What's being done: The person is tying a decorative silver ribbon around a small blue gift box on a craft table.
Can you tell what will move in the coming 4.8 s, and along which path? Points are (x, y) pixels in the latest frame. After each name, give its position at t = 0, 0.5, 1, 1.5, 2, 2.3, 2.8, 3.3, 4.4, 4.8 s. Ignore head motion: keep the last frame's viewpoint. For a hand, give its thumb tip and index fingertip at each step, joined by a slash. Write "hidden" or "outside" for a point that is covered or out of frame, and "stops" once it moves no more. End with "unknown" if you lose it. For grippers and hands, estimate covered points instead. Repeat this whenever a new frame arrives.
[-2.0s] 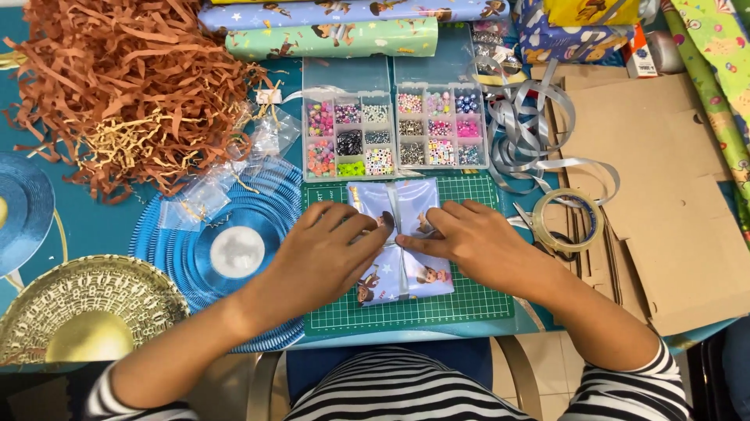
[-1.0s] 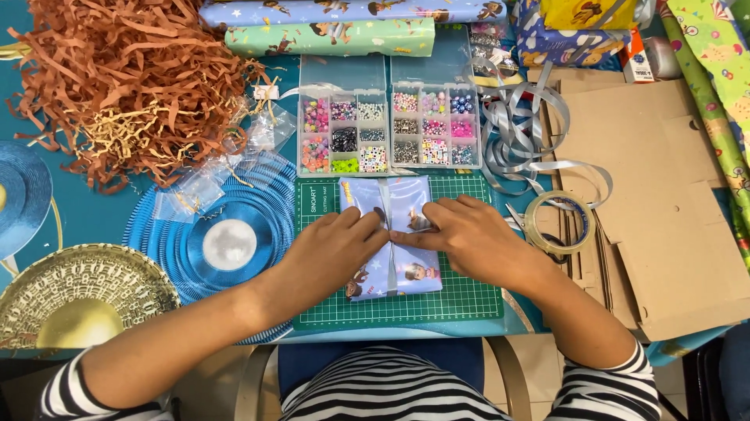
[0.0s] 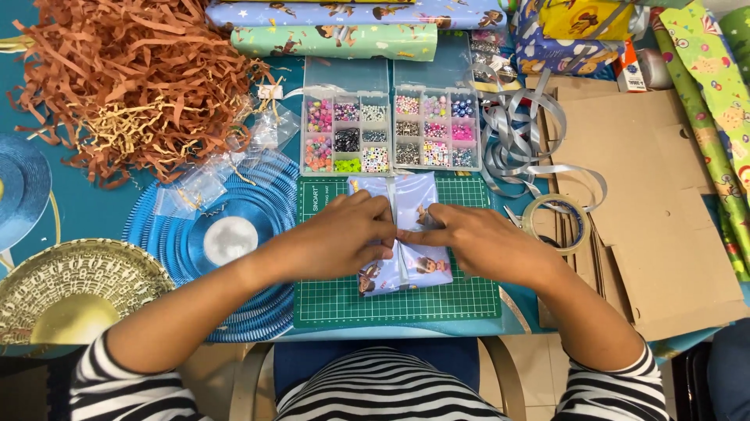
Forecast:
left hand: (388, 251)/(382, 251) (401, 269)/(401, 265) (393, 263)/(406, 267) (396, 254)/(403, 258) (397, 244)/(395, 244) (394, 235)/(393, 234) (398, 233)/(405, 236) (402, 238)/(409, 240) (399, 229)/(406, 223) (396, 226)/(406, 219)
right hand: (460, 236)/(406, 243) (456, 234)/(412, 245) (455, 234)/(413, 243) (454, 233)/(414, 242) (440, 225)/(427, 221) (439, 228)/(438, 231) (444, 235)/(449, 232) (448, 233)/(451, 233) (417, 230)/(414, 226) (409, 228)/(405, 227)

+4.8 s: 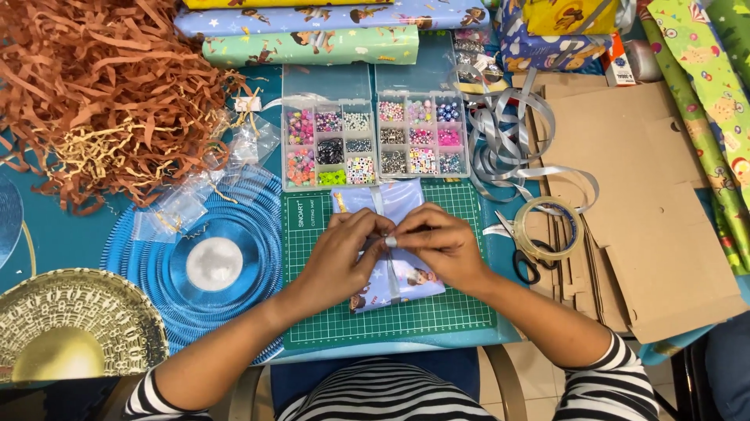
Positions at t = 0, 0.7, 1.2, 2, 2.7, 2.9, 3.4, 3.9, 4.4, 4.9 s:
left hand: (384, 243)/(394, 235) (380, 239)/(379, 234) (389, 247)/(389, 238) (384, 243)/(384, 241) (386, 246)/(386, 249) (392, 246)/(387, 256) (396, 255)/(391, 261) (372, 248)/(366, 255) (361, 259)/(356, 260) (370, 302)/(386, 263)
right hand: (397, 244)/(393, 244) (392, 238)/(392, 212) (392, 237)/(392, 237) (393, 248)/(393, 250) (394, 237)/(389, 218) (390, 234)/(378, 222) (396, 236)/(393, 235) (409, 227)/(406, 232) (415, 220)/(404, 220) (438, 237)/(412, 228)

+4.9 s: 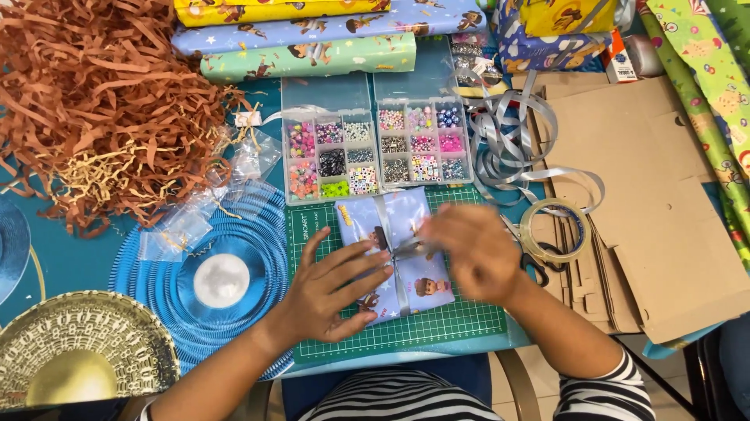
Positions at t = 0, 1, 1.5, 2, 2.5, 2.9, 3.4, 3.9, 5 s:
light blue wrapped gift box: (394, 256) (395, 257) (409, 257) (385, 259) (385, 262) (381, 266) stops
silver ribbon piece: (393, 254) (395, 260) (416, 256) (392, 258) (386, 250) (388, 263) stops
clear bead organizer with neon green and black beads: (332, 157) (310, 158) (315, 154) (335, 150) stops
left hand: (380, 316)/(394, 276) (333, 294)/(349, 242) (315, 225)/(310, 188) (329, 202)/(343, 185) (382, 317)/(379, 264) (352, 303)/(311, 241) (356, 317)/(305, 249) (356, 314)/(329, 256) (356, 320)/(334, 266)
right hand: (446, 248)/(419, 240) (466, 259)/(454, 216) (451, 260)/(463, 207) (431, 256)/(443, 200) (391, 314)/(402, 247) (437, 285)/(440, 235) outside outside (504, 173)/(531, 85)

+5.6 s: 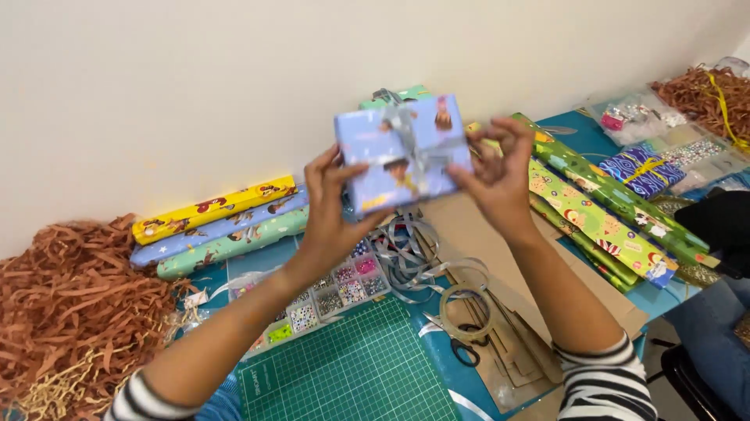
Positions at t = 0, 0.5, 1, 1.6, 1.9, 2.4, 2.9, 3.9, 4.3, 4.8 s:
light blue wrapped gift box: (403, 153) (406, 90) (412, 100) stops
silver ribbon piece: (412, 152) (411, 74) (418, 71) stops
small clear zip bag: hidden hidden hidden hidden hidden hidden hidden hidden (179, 350) (187, 335)
left hand: (389, 214)/(360, 173) (401, 115)/(364, 82) (389, 122)/(359, 121) (373, 128)/(377, 144) (382, 296)/(395, 271) outside/(326, 397) outside/(317, 401) outside/(316, 404) (273, 404)/(264, 378) (216, 342)/(197, 332)
right hand: (450, 176)/(494, 122) (444, 81)/(459, 63) (492, 94)/(484, 87) (459, 123)/(453, 142) (486, 174)/(462, 178) (389, 419)/(376, 357) outside/(371, 364) (347, 321)/(334, 309) (341, 348)/(326, 349) (327, 370)/(328, 372)

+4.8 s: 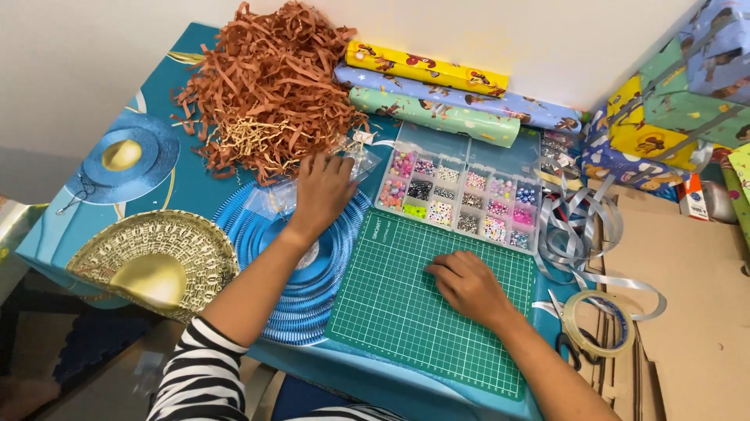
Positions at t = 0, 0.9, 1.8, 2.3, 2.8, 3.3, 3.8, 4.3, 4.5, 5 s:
small clear zip bag: (349, 161) (408, 211) (452, 245) (448, 243) (451, 244) (453, 257) (444, 233) (439, 230) (442, 233) (452, 255)
left hand: (354, 184)/(349, 165) (401, 214)/(408, 196) (446, 263)/(452, 239) (442, 267)/(447, 234) (441, 272)/(444, 244) (443, 282)/(442, 256) (439, 261)/(434, 239) (437, 257)/(431, 238) (439, 259)/(434, 236) (446, 281)/(450, 257)
right hand: (433, 271)/(430, 273) (434, 268)/(454, 233) (438, 269)/(441, 250) (430, 275)/(434, 261) (432, 275)/(455, 262) (428, 277)/(440, 274) (432, 272)/(444, 269) (438, 269)/(440, 273) (437, 274)/(440, 275) (454, 269)/(448, 265)

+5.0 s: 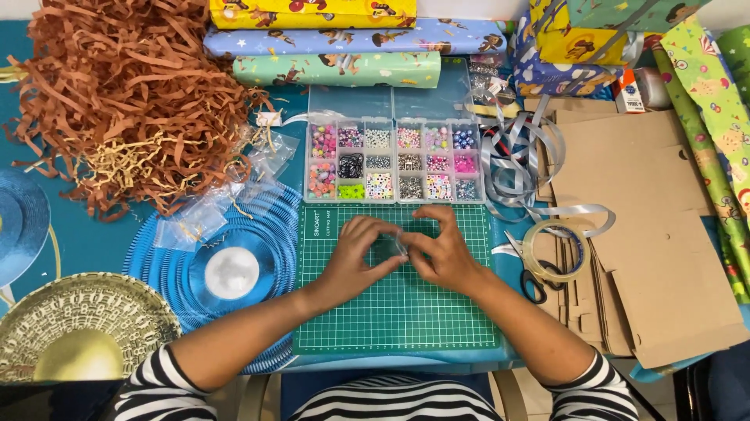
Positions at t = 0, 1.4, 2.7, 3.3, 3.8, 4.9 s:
small clear zip bag: (398, 244) (389, 230) (389, 230) (386, 226) (387, 226) (377, 229)
left hand: (403, 260)/(401, 235) (395, 244)/(396, 213) (395, 243)/(393, 215) (391, 239)/(386, 212) (391, 239)/(388, 210) (364, 211)/(377, 205)
right hand: (410, 241)/(402, 240) (376, 157)/(376, 158) (375, 163)/(378, 160) (391, 220)/(391, 218) (392, 222)/(391, 221) (391, 222)/(399, 220)

